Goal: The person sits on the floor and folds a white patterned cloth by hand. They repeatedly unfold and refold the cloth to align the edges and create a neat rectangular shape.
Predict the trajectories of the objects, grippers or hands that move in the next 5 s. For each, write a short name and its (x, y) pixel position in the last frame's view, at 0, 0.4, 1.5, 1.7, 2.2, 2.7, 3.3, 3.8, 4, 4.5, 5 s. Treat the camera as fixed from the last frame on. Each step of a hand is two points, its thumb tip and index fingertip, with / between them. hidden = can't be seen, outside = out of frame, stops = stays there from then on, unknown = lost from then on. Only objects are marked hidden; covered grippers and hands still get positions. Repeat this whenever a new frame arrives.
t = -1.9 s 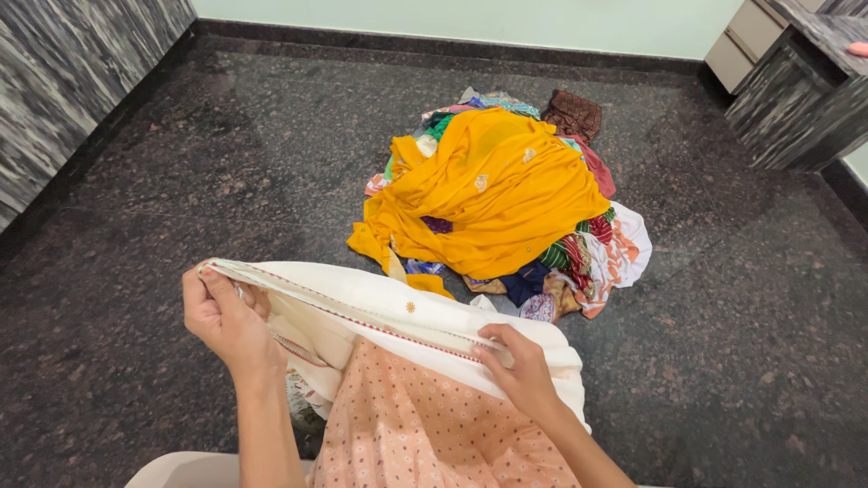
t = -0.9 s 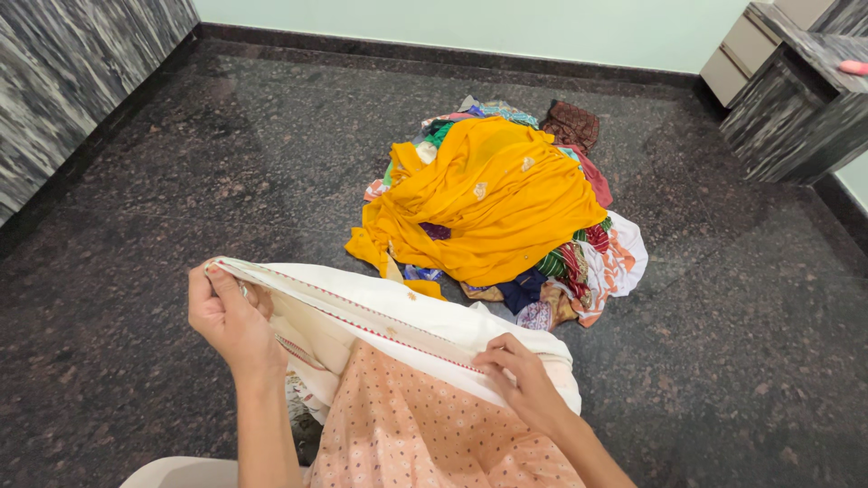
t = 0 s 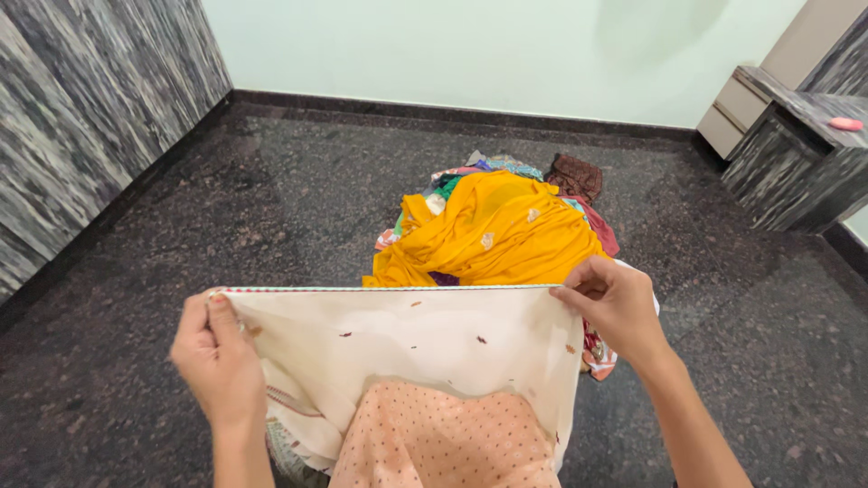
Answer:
white patterned cloth: (400, 339) (408, 329) (372, 336) (428, 318) (406, 373) (396, 373) (400, 372) (377, 364) (387, 365) (387, 346) (447, 366)
left hand: (218, 296)/(240, 306) (207, 241)/(229, 248) (157, 224)/(181, 227) (174, 252)/(197, 255) (272, 317)/(287, 316) (270, 320)/(285, 319) (276, 321)/(291, 322) (264, 312)/(280, 312) (238, 304)/(257, 304) (200, 289)/(221, 284) (432, 314)/(442, 302)
right hand: (554, 291)/(564, 287) (541, 281)/(548, 295) (536, 369)/(529, 332) (655, 272)/(664, 271) (570, 467)/(557, 452) (472, 419)/(472, 403) (474, 442)/(484, 426) (533, 394)/(538, 388) (539, 376)/(539, 371) (545, 330)/(546, 320) (457, 313)/(451, 317)

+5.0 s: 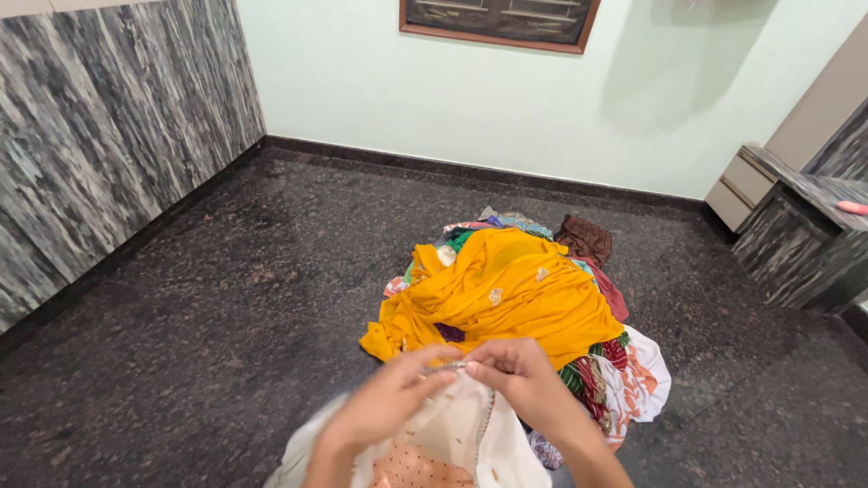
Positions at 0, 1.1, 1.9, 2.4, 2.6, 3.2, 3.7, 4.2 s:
white patterned cloth: (454, 427) (390, 389) (392, 396) (390, 377) (448, 331) (536, 372) (491, 405) (468, 432)
left hand: (443, 371)/(454, 360) (296, 318)/(317, 331) (352, 335)/(370, 349) (289, 288)/(304, 303) (373, 180)/(380, 202) (453, 241)/(447, 257) (482, 281)/(489, 307) (464, 379)/(472, 361)
right hand: (467, 373)/(461, 376) (547, 387)/(550, 376) (466, 408)/(434, 379) (531, 359)/(533, 350) (600, 304)/(611, 302) (784, 383)/(810, 356) (528, 368)/(542, 374) (495, 412)/(507, 413)

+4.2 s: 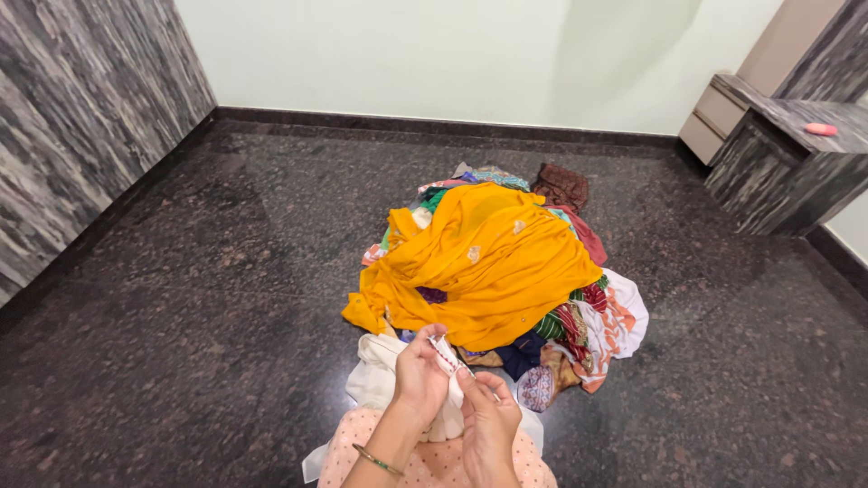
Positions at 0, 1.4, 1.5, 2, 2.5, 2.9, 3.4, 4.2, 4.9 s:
white patterned cloth: (441, 400) (424, 380) (420, 370) (415, 366) (445, 386) (386, 362) (369, 365) (432, 268) (410, 392)
left hand: (433, 347)/(439, 329) (440, 378)/(430, 371) (440, 378)/(431, 373) (444, 382)/(438, 372) (437, 347)/(419, 328) (391, 315)/(384, 300) (362, 292)/(355, 288) (75, 203)/(37, 219) (384, 328)/(376, 318)
right hand: (467, 376)/(479, 375) (448, 388)/(463, 384) (447, 388)/(462, 384) (447, 385)/(459, 380) (406, 417)/(411, 401) (395, 376)/(383, 373) (378, 380)/(379, 364) (581, 287)/(607, 253) (414, 388)/(428, 351)

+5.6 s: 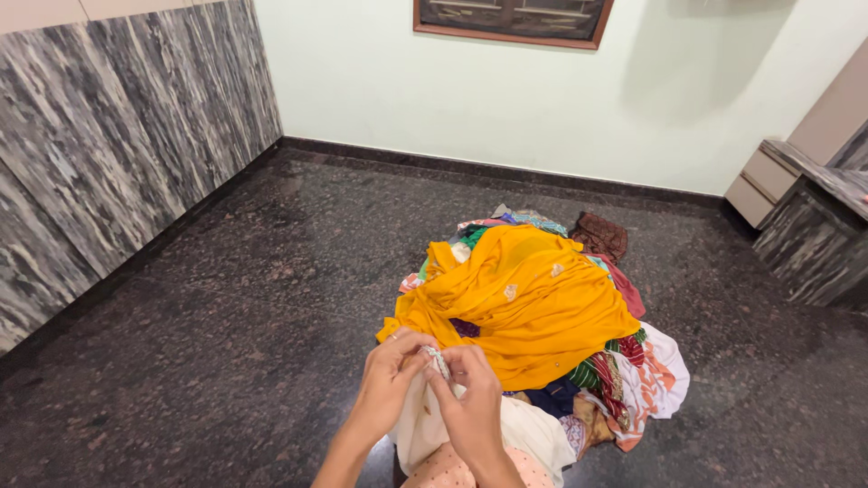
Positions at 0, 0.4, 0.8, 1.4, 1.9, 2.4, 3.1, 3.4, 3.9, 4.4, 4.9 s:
white patterned cloth: (427, 420) (440, 401) (436, 381) (429, 373) (403, 476) outside outside (365, 485) (369, 486) (371, 487) (371, 457)
left hand: (424, 355)/(430, 349) (449, 337)/(455, 333) (379, 258)/(385, 254) (158, 317)/(149, 318) (194, 398)/(189, 397) (148, 464)/(146, 458) (124, 480)/(119, 481) (113, 487)/outside (115, 466)/(111, 477) (102, 465)/(86, 475) (156, 427)/(142, 430)
right hand: (428, 372)/(437, 362) (441, 359)/(450, 353) (437, 418)/(455, 410) (685, 410)/(703, 397) outside outside/(451, 468) outside/(450, 486) (452, 470)/(450, 462) (495, 467)/(500, 458) outside (552, 477)/(549, 469)

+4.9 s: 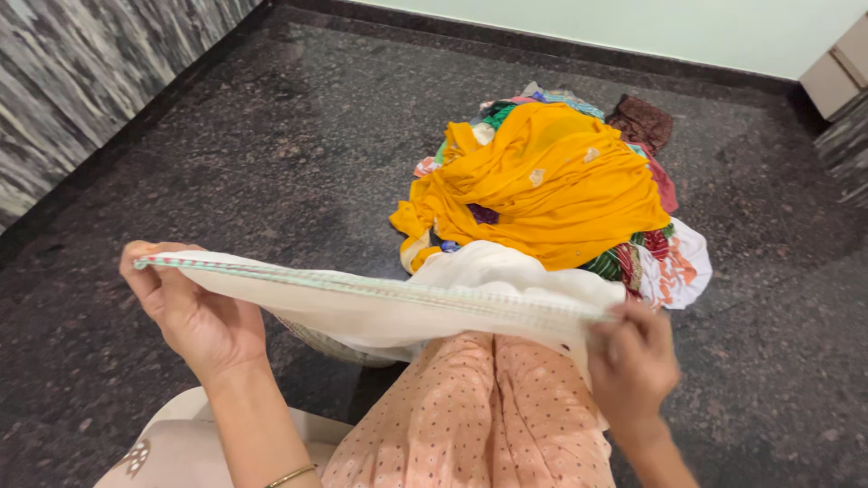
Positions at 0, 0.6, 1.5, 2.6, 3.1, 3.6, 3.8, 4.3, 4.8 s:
white patterned cloth: (400, 305) (404, 325) (390, 306) (395, 289) (497, 280) (409, 295) (410, 300) (401, 299) (401, 302)
left hand: (167, 258)/(152, 261) (135, 269)/(109, 270) (133, 252)/(139, 248) (126, 230)/(167, 231) (221, 235)/(234, 233) (282, 229)/(290, 226) (289, 231)/(297, 229) stops
right hand: (579, 336)/(579, 329) (499, 402)/(501, 396) (564, 330)/(567, 327) (526, 349)/(523, 330) (740, 334)/(742, 324) (507, 352)/(508, 333) (462, 316)/(473, 300) (451, 313)/(463, 300) (473, 298)/(475, 290)

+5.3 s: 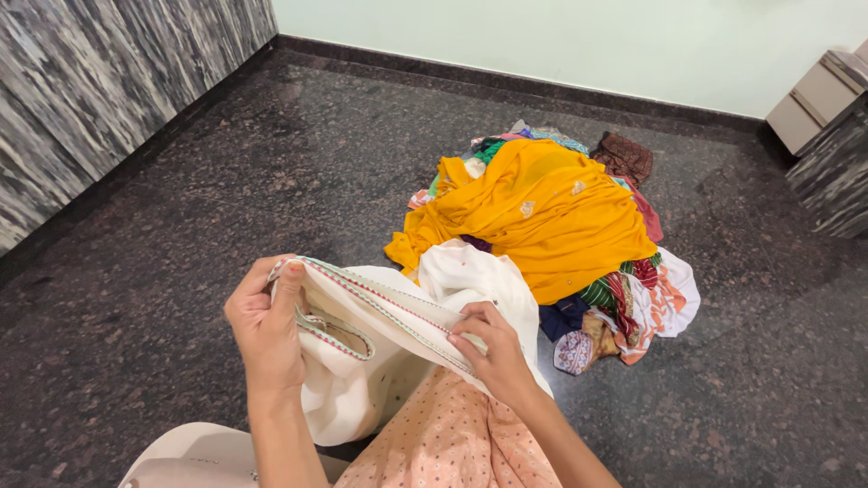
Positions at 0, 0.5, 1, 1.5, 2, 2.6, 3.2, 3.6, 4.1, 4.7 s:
white patterned cloth: (403, 329) (403, 329) (401, 327) (402, 329) (399, 324) (395, 317) (457, 329) (440, 320) (388, 308) (481, 318)
left hand: (295, 266)/(303, 265) (293, 263)/(303, 264) (285, 263)/(295, 266) (285, 267)/(295, 268) (289, 265)/(296, 263) (272, 259)/(278, 258) (464, 315)/(478, 304) (365, 257)/(377, 257) (228, 269)/(235, 276) (393, 267)/(403, 252)
right hand: (455, 339)/(456, 330) (492, 322)/(500, 315) (475, 345)/(477, 336) (463, 357)/(466, 348) (526, 317)/(537, 311) (526, 325)/(531, 319) (474, 310)/(469, 308) (483, 368)/(502, 356) (544, 278)/(546, 255) (609, 455)/(596, 444)

